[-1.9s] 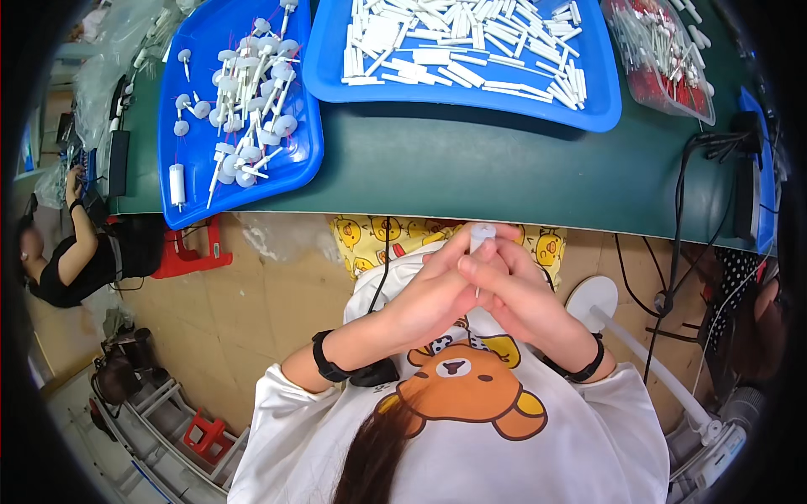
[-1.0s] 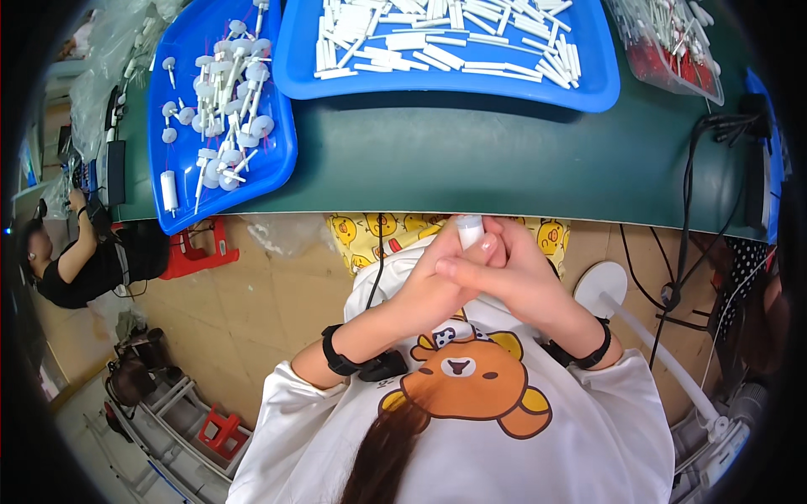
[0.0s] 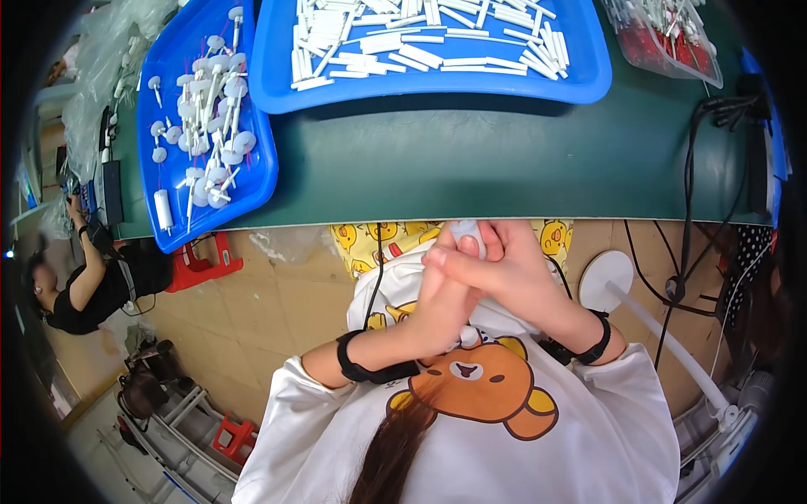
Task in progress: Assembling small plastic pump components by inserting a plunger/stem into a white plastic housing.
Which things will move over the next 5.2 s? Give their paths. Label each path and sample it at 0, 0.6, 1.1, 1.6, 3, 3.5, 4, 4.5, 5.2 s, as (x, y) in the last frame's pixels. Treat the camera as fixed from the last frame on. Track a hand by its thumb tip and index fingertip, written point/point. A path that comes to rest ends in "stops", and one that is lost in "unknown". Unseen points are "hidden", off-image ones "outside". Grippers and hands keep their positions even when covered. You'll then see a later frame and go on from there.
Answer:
white capped cylinder assembly with red wires: (467, 237) (447, 364) (468, 318) (471, 282) (464, 227) (455, 225) (371, 209) (167, 216) (164, 216)
stem with round cap and red wires: (193, 180) (193, 180) (193, 180) (193, 180) (193, 180) (193, 180) (193, 180) (193, 180) (155, 181)
left hand: (467, 238)/(483, 224) (434, 396)/(521, 399) (477, 349)/(517, 339) (473, 292)/(527, 244) (468, 266)/(481, 201) (472, 262)/(450, 197) (387, 241)/(352, 185) (169, 220)/(152, 213) (158, 199)/(154, 191)
right hand: (438, 259)/(441, 222) (427, 412)/(465, 337) (436, 370)/(475, 296) (441, 335)/(476, 236) (437, 291)/(470, 178) (427, 286)/(463, 175) (442, 293)/(500, 165) (508, 216)/(502, 178) (467, 218)/(460, 190)

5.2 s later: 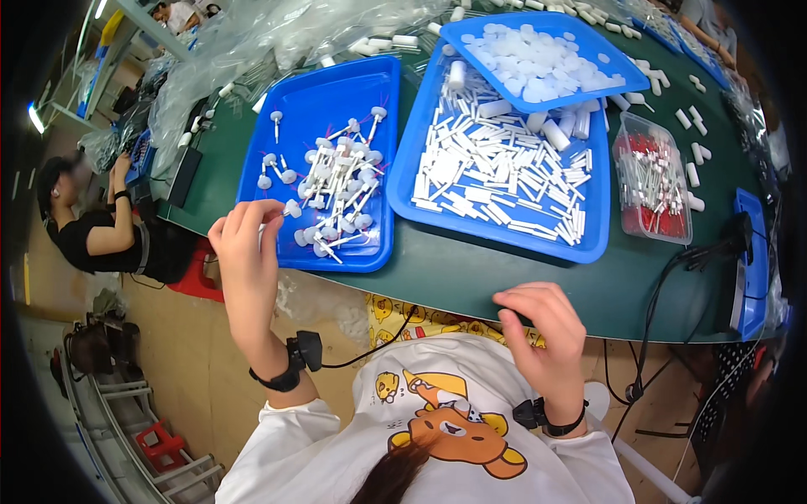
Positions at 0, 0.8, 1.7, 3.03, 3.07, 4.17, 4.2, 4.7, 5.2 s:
stem with round cap and red wires: (291, 209) (607, 284) (641, 315) (603, 304) (603, 304) (583, 287) (581, 284) (562, 149) (581, 223)
white cylindrical sleeve: (555, 135) (555, 135) hidden (590, 317) (592, 317) (572, 296) (570, 293) (562, 173) (576, 252)
left hand: (278, 221)/(279, 213) (579, 271)/(589, 241) (549, 138)/(561, 124) (592, 313)/(604, 272) (594, 314)/(605, 271) (569, 308)/(578, 223) (567, 306)/(572, 221) (528, 283)/(542, 273) (519, 254)/(546, 258)
right hand: (504, 316)/(507, 298) (614, 289)/(613, 262) (669, 318)/(640, 294) (589, 313)/(616, 285) (590, 312)/(616, 284) (580, 304)/(588, 260) (579, 301)/(584, 260) (559, 158)/(566, 146) (586, 241)/(583, 216)

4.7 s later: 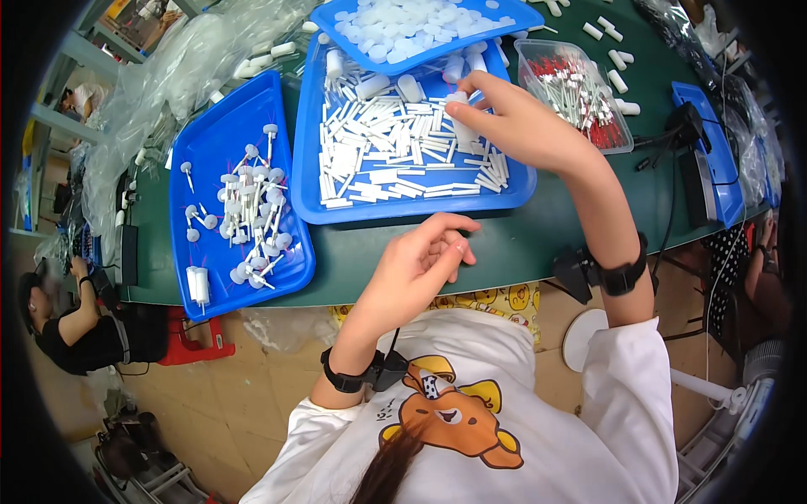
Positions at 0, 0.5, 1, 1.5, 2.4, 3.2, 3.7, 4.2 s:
stem with round cap and red wires: (456, 100) (486, 169) (559, 240) (552, 288) (501, 248) (484, 236) (460, 268) (472, 320)
white cylindrical sleeve: (463, 123) (483, 204) (534, 266) (511, 292) (480, 269) (473, 253) (455, 288) (465, 330)
translucent plastic housing tube: hidden hidden (528, 291) (478, 294) (467, 284) (470, 268) (455, 295) (465, 339)
left hand: (462, 247)/(476, 232) (436, 222)/(472, 216) (440, 275)/(456, 236) (477, 320)/(489, 271) (494, 296)/(481, 279) (462, 252)/(491, 261) (452, 265)/(485, 264) (468, 323)/(489, 326)
right hand: (452, 110)/(461, 95) (492, 187)/(485, 161) (545, 274)/(536, 231) (497, 313)/(516, 275) (485, 278)/(486, 231) (484, 251)/(483, 219) (462, 298)/(460, 247) (466, 366)/(472, 307)

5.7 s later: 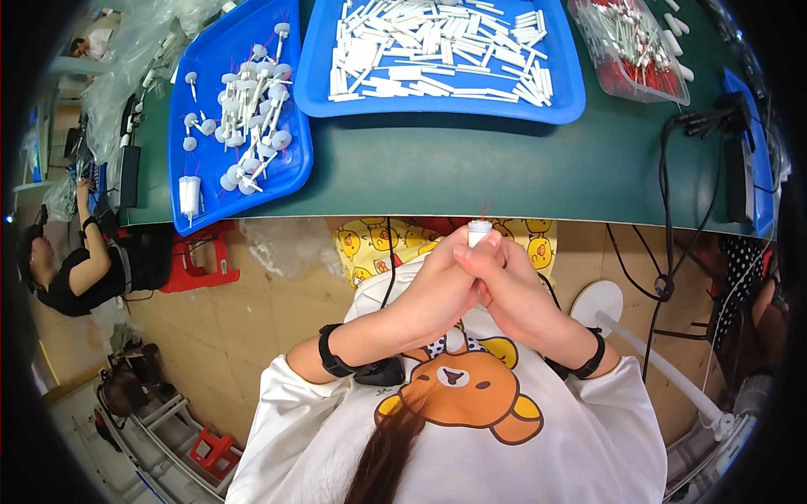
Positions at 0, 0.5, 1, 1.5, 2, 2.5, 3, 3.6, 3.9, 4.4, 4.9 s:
stem with round cap and red wires: (480, 228) (482, 236) (474, 240) (474, 234) (480, 241) (462, 233) (463, 238) (441, 250) (461, 261) (248, 199) (223, 183)
white cylindrical sleeve: (478, 241) (480, 243) (472, 254) (473, 247) (476, 252) (464, 256) (463, 251) (433, 296) (448, 308) (249, 211) (225, 197)
translucent plastic housing tube: (478, 244) (475, 250) (472, 256) (473, 248) (476, 253) (464, 258) (463, 252) (433, 296) (448, 308) (249, 211) (225, 197)
left hand: (493, 230)/(502, 247) (495, 235)/(506, 257) (472, 249)/(486, 240) (486, 250)/(484, 262) (495, 253)/(494, 249) (457, 246)/(497, 243) (478, 249)/(482, 259) (419, 262)/(522, 320) (433, 277)/(514, 340) (248, 224)/(296, 217) (212, 198)/(196, 170)
right hand: (460, 249)/(450, 247) (460, 246)/(450, 249) (451, 276)/(448, 255) (455, 262)/(453, 243) (468, 274)/(462, 234) (442, 281)/(436, 259) (447, 274)/(447, 246) (450, 346)/(469, 236) (438, 334)/(480, 249) (445, 316)/(469, 236) (459, 269)/(457, 240)

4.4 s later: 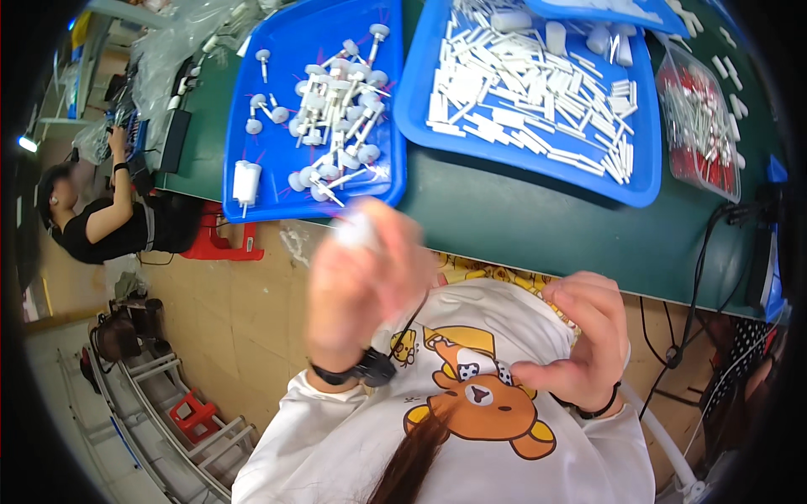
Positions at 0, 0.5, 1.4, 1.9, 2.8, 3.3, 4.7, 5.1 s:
stem with round cap and red wires: (353, 228) (307, 191) (268, 159) stops
white cylindrical sleeve: (349, 238) (307, 207) (268, 177) stops
translucent plastic housing tube: (349, 238) (307, 207) (268, 177) stops
stem with round cap and red wires: (299, 180) (299, 180) (246, 168) (531, 267) (674, 253) (669, 251) (661, 266) (637, 264)
white cylindrical sleeve: (555, 38) (555, 38) (555, 38) (555, 38) (555, 38) (555, 38) (617, 251) (622, 243)
left hand: (348, 254)/(395, 251) (273, 191)/(261, 159) (246, 191)/(231, 170) (508, 282)/(522, 195) (594, 154)/(595, 144) (603, 115)/(595, 83) (606, 284)/(624, 190) (617, 273)/(625, 205)
right hand: (504, 360)/(550, 300) (522, 319)/(534, 298) (525, 308)/(537, 287) (524, 288)/(540, 237) (680, 272)/(685, 229) (677, 268)/(677, 229) (661, 279)/(656, 226) (623, 270)/(640, 235)

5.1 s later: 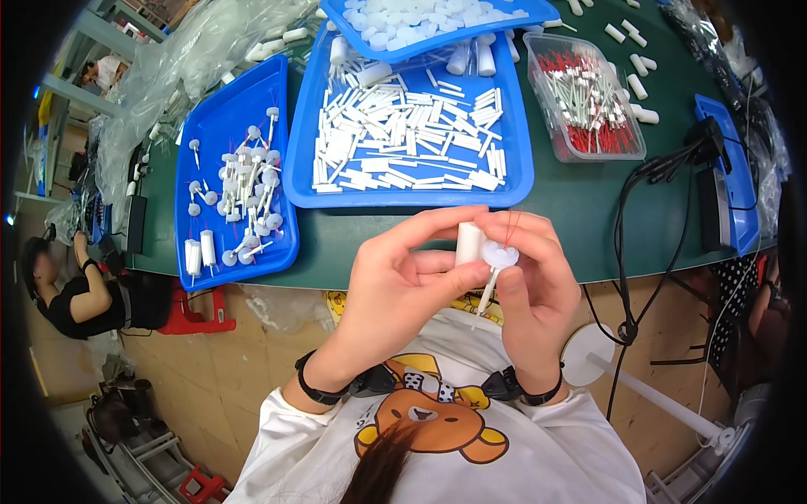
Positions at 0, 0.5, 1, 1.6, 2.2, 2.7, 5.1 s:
stem with round cap and red wires: (498, 258) (490, 229) (493, 233) (551, 218) (560, 209) (572, 221) (464, 275)
white cylindrical sleeve: (469, 244) (478, 252) (476, 256) (532, 233) (538, 222) (545, 234) (452, 303)
translucent plastic housing tube: hidden hidden hidden hidden hidden (323, 84) (448, 316)
left hand: (482, 272)/(479, 208) (485, 273)/(487, 210) (490, 270)/(471, 219) (511, 252)/(502, 233) (341, 82)/(346, 69) (328, 100)/(319, 89) (446, 290)/(486, 293)
right hand: (485, 268)/(491, 231) (488, 239)/(479, 208) (494, 251)/(501, 209) (527, 235)/(515, 206) (538, 218)/(531, 199) (553, 240)/(540, 207) (460, 292)/(468, 264)

